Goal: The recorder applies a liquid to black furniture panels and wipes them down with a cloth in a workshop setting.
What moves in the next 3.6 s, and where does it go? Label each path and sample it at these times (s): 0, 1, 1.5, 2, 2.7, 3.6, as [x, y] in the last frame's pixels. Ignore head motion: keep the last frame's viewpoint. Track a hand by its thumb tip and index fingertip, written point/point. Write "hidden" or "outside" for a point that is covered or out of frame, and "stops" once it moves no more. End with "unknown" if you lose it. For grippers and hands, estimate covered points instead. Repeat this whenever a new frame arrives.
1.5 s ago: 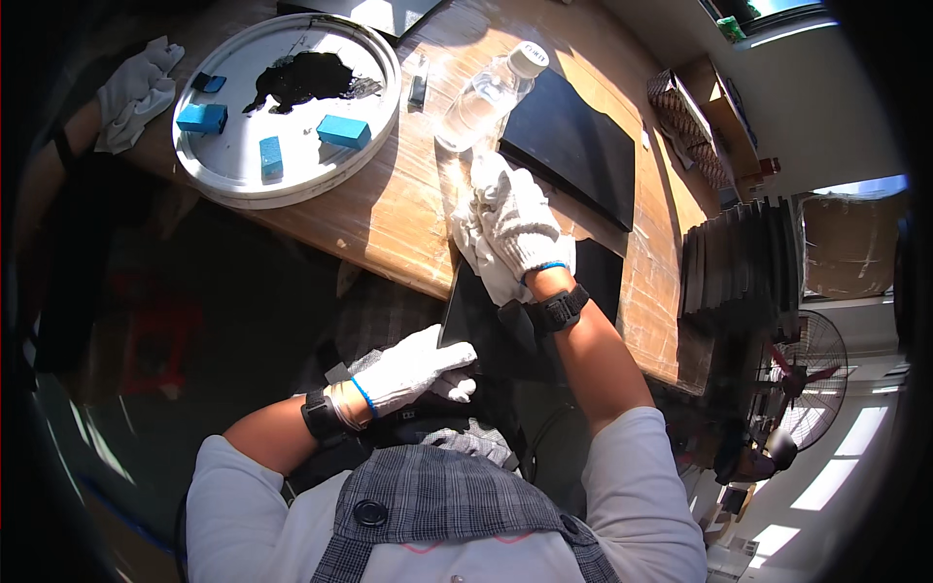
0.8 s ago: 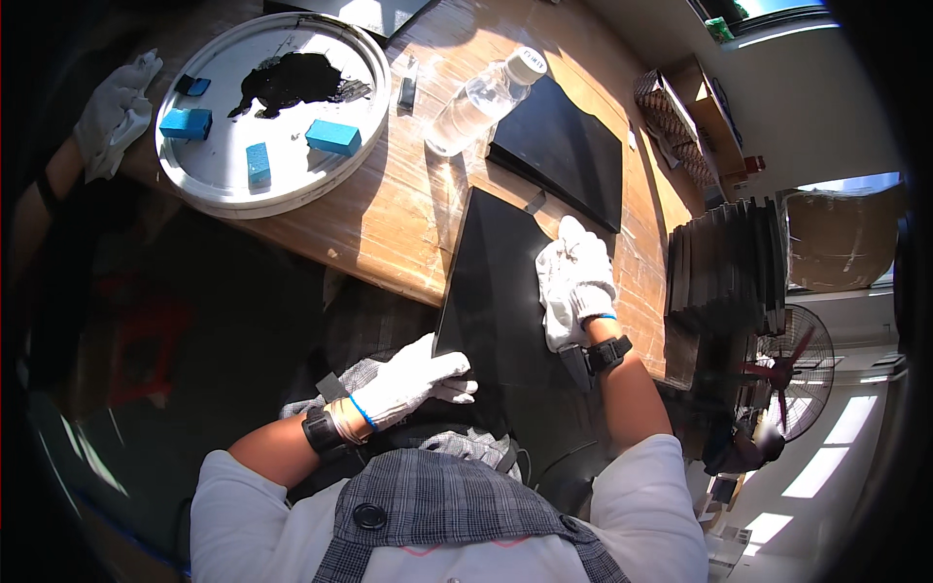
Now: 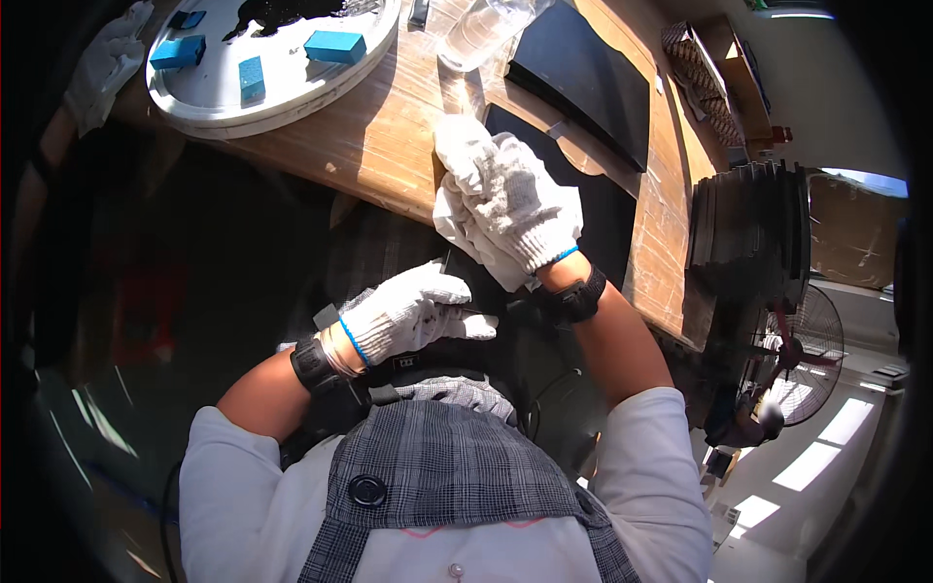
black notched panel: [571, 233] [547, 227] [548, 238] [550, 228] [537, 208] [536, 222]
white wiping cloth: [466, 204] [492, 295] [619, 372] [488, 284] [563, 300] [590, 386]
left hand: [457, 278]/[477, 278] [443, 273]/[458, 251] [451, 248]/[461, 247] [443, 284]/[456, 251] [436, 254]/[443, 244] [434, 245]/[440, 238]
right hand: [471, 205]/[468, 164] [483, 314]/[493, 285] [626, 338]/[630, 328] [458, 298]/[467, 272] [556, 313]/[578, 287] [609, 356]/[614, 340]

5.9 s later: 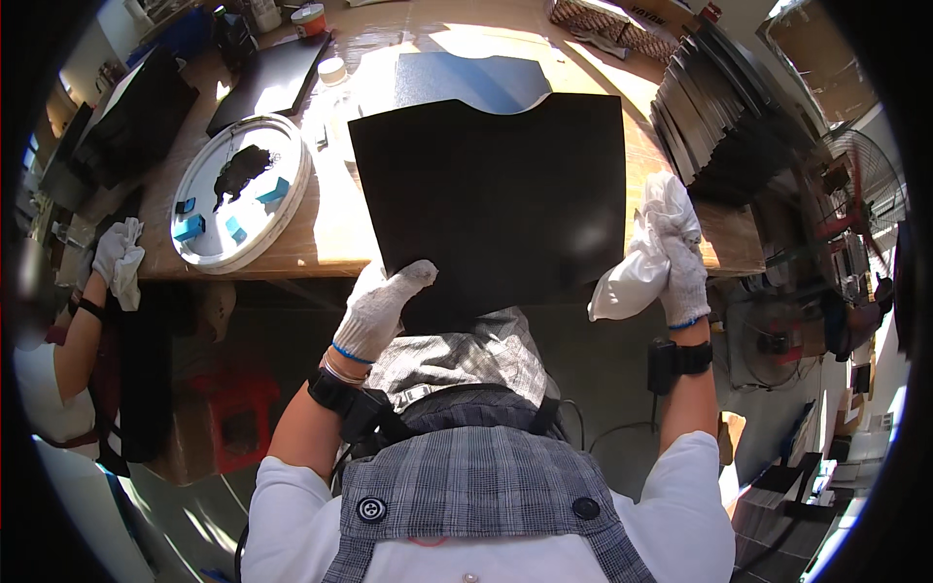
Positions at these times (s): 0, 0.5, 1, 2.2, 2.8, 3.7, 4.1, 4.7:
black notched panel: [493, 204] [514, 182] [469, 185] [572, 181] [534, 267] [497, 262] [503, 242] [472, 271]
white wiping cloth: [639, 262] [679, 158] [551, 161] [408, 196] [674, 286] [647, 247] [433, 281] [476, 218]
left hand: [435, 280]/[433, 264] [425, 201]/[423, 187] [430, 183]/[426, 161] [414, 188]/[407, 153] [436, 301]/[440, 269] [460, 359]/[446, 319] [445, 347]/[447, 325] [450, 347]/[452, 321]
right hand: [660, 232]/[657, 203] [700, 137]/[687, 113] [505, 107]/[507, 97] [367, 163]/[384, 126] [708, 251]/[687, 236] [670, 215]/[661, 203] [455, 291]/[447, 248] [473, 219]/[459, 202]

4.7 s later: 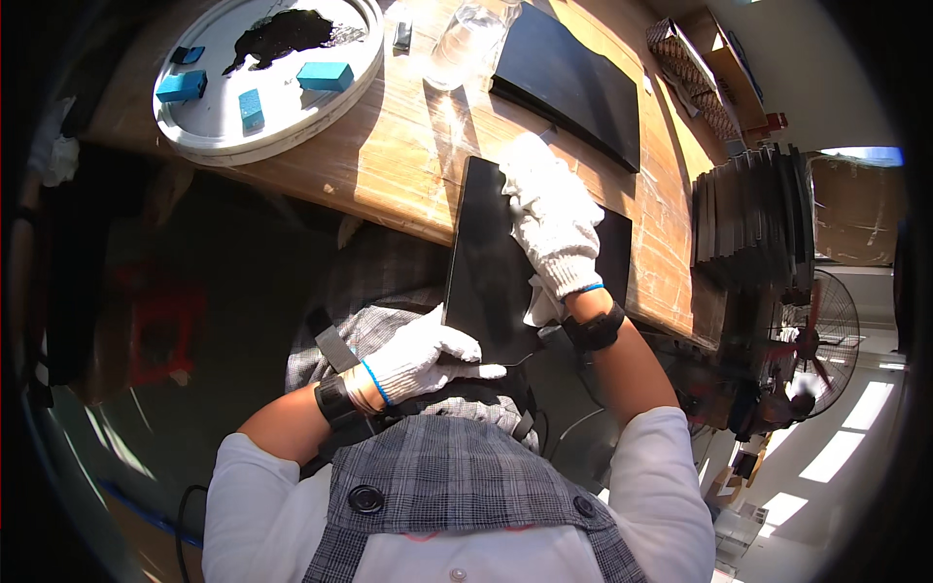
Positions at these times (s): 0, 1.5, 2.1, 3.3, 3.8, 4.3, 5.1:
black notched panel: [518, 270] [529, 251] [547, 252] [525, 262] [525, 261] [525, 262] [508, 265]
white wiping cloth: [532, 211] [604, 348] [494, 260] [641, 288] [620, 284] [628, 287] [533, 255]
left hand: [466, 342]/[474, 313] [414, 263]/[479, 274] [452, 349]/[445, 308] [431, 301]/[438, 293] [436, 303]/[440, 297] [434, 300]/[441, 295] [460, 311]/[464, 291]
right hand: [529, 211]/[521, 186] [617, 317]/[618, 299] [482, 290]/[483, 262] [628, 284]/[637, 263] [611, 272]/[623, 269] [625, 268]/[628, 274] [539, 285]/[555, 251]

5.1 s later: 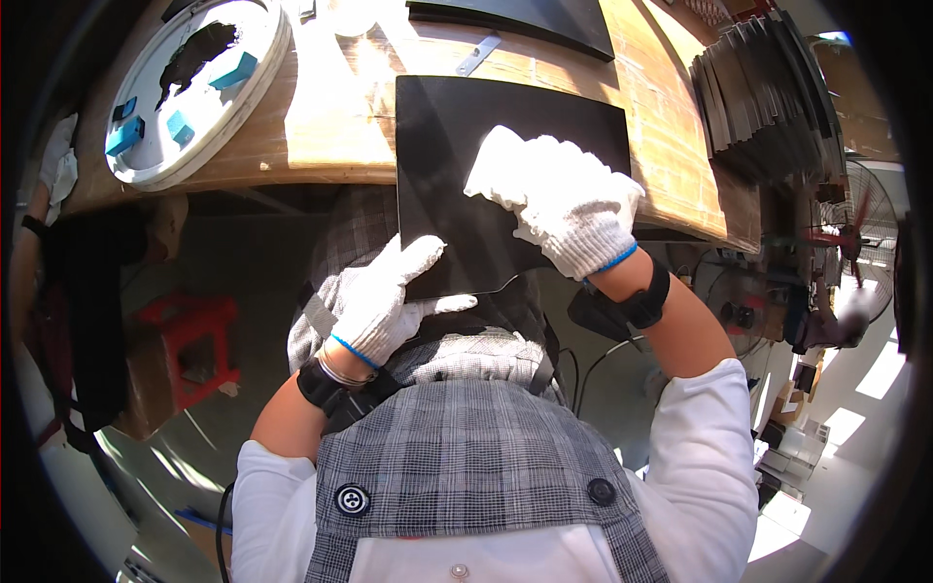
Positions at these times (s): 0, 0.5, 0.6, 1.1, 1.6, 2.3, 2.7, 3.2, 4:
black notched panel: [488, 189] [496, 196] [495, 194] [500, 185] [499, 182] [517, 172] [514, 154] [523, 157] [523, 157]
white wiping cloth: [510, 172] [515, 161] [503, 174] [562, 137] [520, 130] [664, 173] [607, 148] [693, 269] [689, 271]
clear plastic bottle: [354, 15] [354, 15] [354, 15] [354, 15] [354, 15] [354, 15] [354, 15] outside [395, 85]
left hand: [433, 250]/[438, 228] [434, 248]/[439, 231] [432, 249]/[438, 232] [434, 254]/[442, 234] [438, 258]/[444, 233] [437, 245]/[448, 218] [418, 202]/[424, 214] outside [403, 82]/[453, 47]
right hand: [526, 204]/[534, 162] [525, 205]/[534, 161] [528, 209]/[533, 166] [555, 157]/[560, 122] [545, 144]/[539, 112] [649, 124]/[647, 107] [596, 174]/[599, 155] [725, 243]/[726, 228] [725, 245]/[726, 231]

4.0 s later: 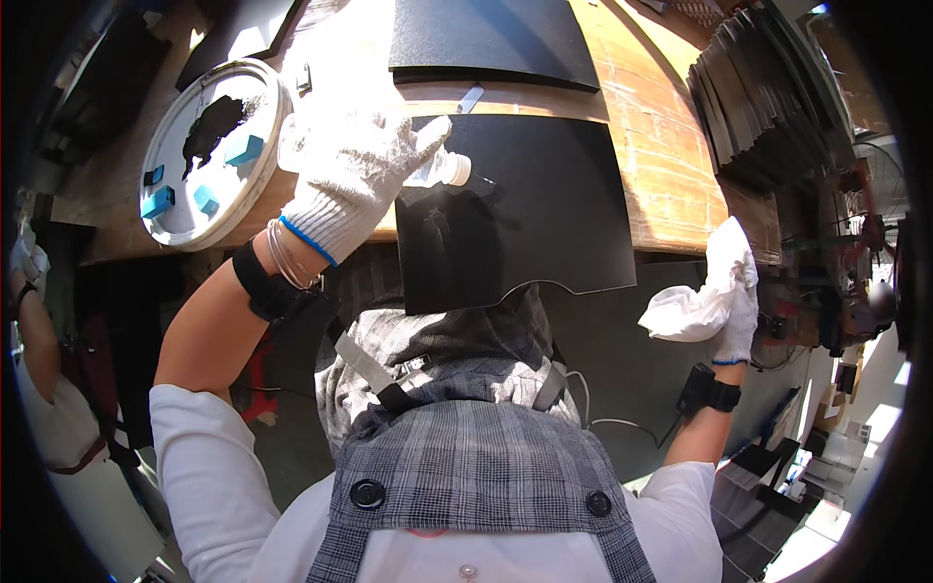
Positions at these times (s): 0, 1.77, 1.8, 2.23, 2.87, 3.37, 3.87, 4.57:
black notched panel: [515, 207] [496, 207] [491, 210] [485, 226] [492, 193] [497, 217] [505, 215] [474, 211]
white wiping cloth: [700, 294] [548, 155] [513, 159] [460, 161] [513, 248] [597, 255] [570, 278] [585, 212]
clear plastic bottle: [382, 157] [322, 57] stops
left hand: [393, 150]/[433, 111] [399, 161]/[389, 126] [405, 167]/[402, 134] [409, 171]/[421, 147] [409, 166]/[420, 148] [412, 168]/[413, 146] [400, 168]/[405, 146] [393, 240]/[389, 214]
right hand: [734, 264]/[736, 248] [528, 178]/[529, 167] [509, 191]/[510, 178] [471, 201]/[470, 159] [536, 281]/[521, 247] [589, 279]/[590, 265] [574, 287]/[569, 262] [575, 169]/[569, 142]

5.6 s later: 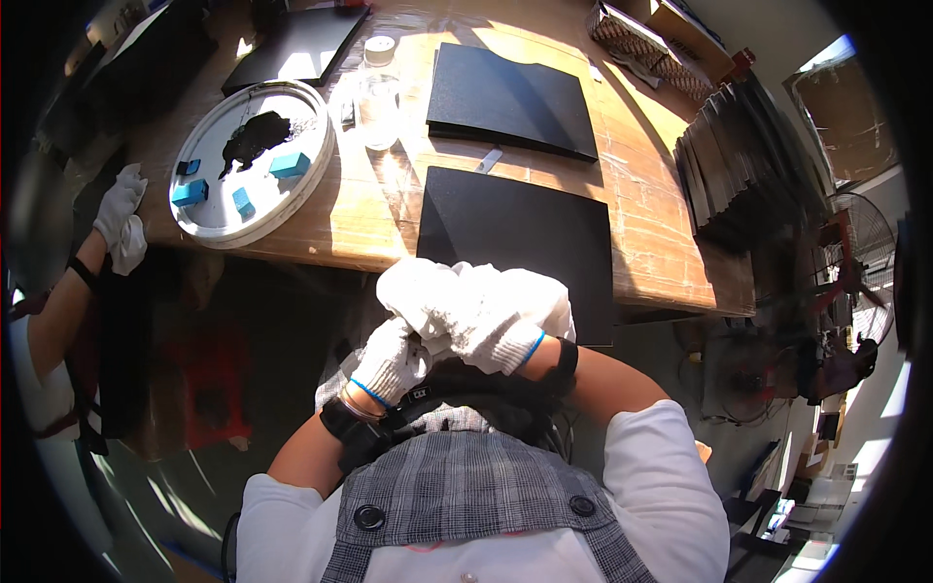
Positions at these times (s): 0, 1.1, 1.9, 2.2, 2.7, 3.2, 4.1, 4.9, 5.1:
white wiping cloth: [445, 296] [564, 215] stops
left hand: [419, 303]/[445, 296] [462, 322]/[446, 259] [144, 312]/[168, 299] [204, 300]/[230, 292] [202, 309]/[223, 297] [309, 354]/[325, 328] [396, 428]/[398, 415] [355, 436]/[355, 416] [369, 442]/[386, 429]
right hand: [450, 322]/[446, 290] [469, 314]/[452, 296] [660, 527]/[538, 491] [802, 528]/[810, 539] [485, 499]/[420, 465] [425, 433]/[391, 425] [434, 405]/[425, 398] [422, 421]/[413, 416] [417, 428]/[408, 425]

